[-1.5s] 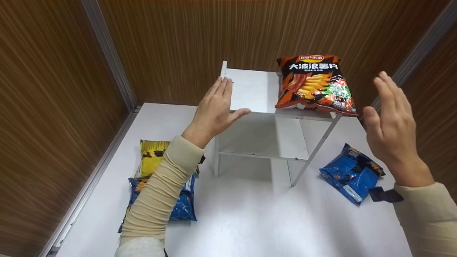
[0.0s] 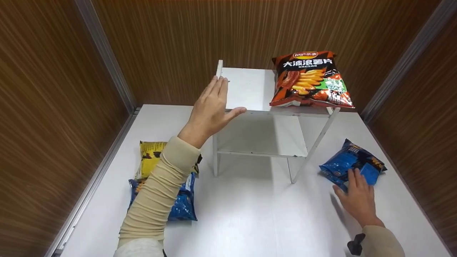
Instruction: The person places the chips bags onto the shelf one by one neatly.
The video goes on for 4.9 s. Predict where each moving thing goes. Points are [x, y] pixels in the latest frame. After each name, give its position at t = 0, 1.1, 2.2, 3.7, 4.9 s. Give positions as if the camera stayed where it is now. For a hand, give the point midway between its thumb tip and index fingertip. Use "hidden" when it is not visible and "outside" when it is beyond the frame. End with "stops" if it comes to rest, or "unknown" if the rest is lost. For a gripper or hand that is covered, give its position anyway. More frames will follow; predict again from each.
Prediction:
right hand: [345, 176] [345, 174] [365, 173] unknown

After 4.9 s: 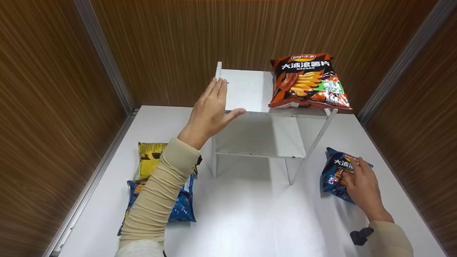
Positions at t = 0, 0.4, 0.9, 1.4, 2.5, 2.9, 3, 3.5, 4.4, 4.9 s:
blue chips bag: [346, 174] [345, 173] [345, 173] [345, 174] [347, 172] [349, 170] [349, 169] [353, 158] [372, 116] [383, 78]
right hand: [351, 164] [342, 166] [338, 172] [333, 180] [346, 178] [353, 177] [355, 177] [361, 168] [383, 126] [398, 89]

